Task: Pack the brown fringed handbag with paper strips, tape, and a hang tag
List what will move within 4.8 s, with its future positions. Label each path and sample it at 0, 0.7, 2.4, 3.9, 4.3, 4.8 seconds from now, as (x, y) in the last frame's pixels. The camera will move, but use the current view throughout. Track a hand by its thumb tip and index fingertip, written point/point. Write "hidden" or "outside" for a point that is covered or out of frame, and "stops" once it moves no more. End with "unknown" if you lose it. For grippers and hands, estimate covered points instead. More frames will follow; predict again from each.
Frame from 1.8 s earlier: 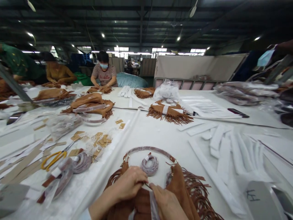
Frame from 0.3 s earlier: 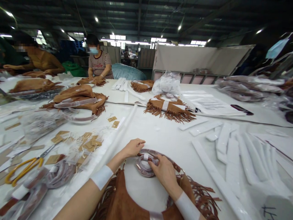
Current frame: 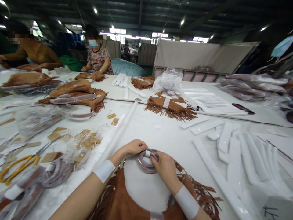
brown fringed handbag: (142, 213) (148, 217) (135, 212) (124, 189) (123, 187) (123, 184)
coiled plastic-wrapped strap: (147, 163) (152, 163) (151, 160) (151, 160) (150, 159) (152, 157)
left hand: (147, 149)/(147, 152) (150, 154)/(150, 152) (147, 151)/(148, 150) (148, 150)/(148, 151) (147, 146)/(147, 143) (151, 144)/(151, 144)
right hand: (155, 155)/(156, 158) (154, 154)/(157, 154) (152, 157)/(154, 162) (154, 152)/(152, 154) (155, 152)/(152, 154) (153, 146)/(154, 148)

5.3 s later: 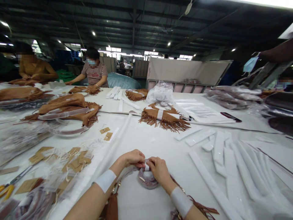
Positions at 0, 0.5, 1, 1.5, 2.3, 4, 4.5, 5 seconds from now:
brown fringed handbag: (112, 209) (113, 211) (112, 214) (113, 218) (113, 213) outside outside outside
right hand: (148, 161)/(148, 166) (149, 167)/(145, 164) (147, 168)/(142, 161) (148, 166)/(145, 166) (149, 167)/(146, 154) unknown

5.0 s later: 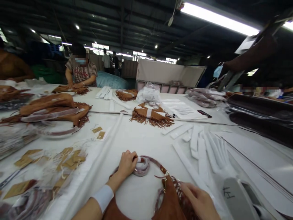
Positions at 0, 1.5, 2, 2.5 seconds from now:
brown fringed handbag: (167, 208) (166, 183) (168, 187) (166, 194)

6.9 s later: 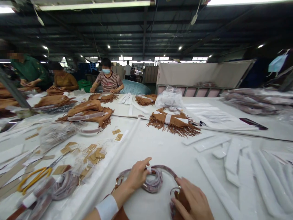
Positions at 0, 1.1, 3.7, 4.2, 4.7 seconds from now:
brown fringed handbag: (181, 205) (179, 198) (120, 199) stops
hang tag with string: hidden hidden (87, 157) (76, 158) (117, 182)
left hand: (147, 172)/(151, 159) (147, 176)/(147, 174) (89, 150)/(90, 154) (80, 142)/(77, 141) (109, 157)/(108, 151)

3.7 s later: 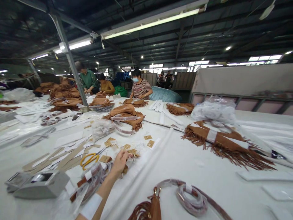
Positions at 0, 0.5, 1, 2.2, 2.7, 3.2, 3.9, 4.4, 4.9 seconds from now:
brown fringed handbag: (153, 211) (153, 211) (153, 211) (153, 211) (153, 211) outside outside outside outside
hang tag with string: (127, 158) (123, 157) (168, 198) outside hidden hidden outside outside outside
left hand: (129, 152)/(129, 156) (128, 144)/(123, 142) (158, 168)/(155, 160) outside unknown

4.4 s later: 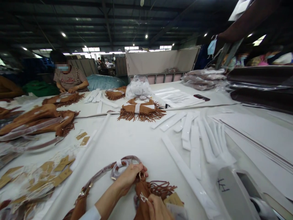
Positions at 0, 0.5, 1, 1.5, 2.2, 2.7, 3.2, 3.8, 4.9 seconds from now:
brown fringed handbag: (142, 207) (138, 212) (135, 211) outside outside stops
hang tag with string: (175, 200) (174, 200) (173, 198) (147, 204) (164, 202) (165, 207) (186, 219) (165, 193) (154, 191)
left hand: (145, 162)/(147, 171) (145, 167)/(146, 173) (139, 179)/(143, 182) (137, 167)/(139, 175) (122, 173)/(124, 177) (117, 172)/(118, 177) (128, 169)/(130, 172) (135, 172)/(137, 174) (133, 161)/(135, 164)

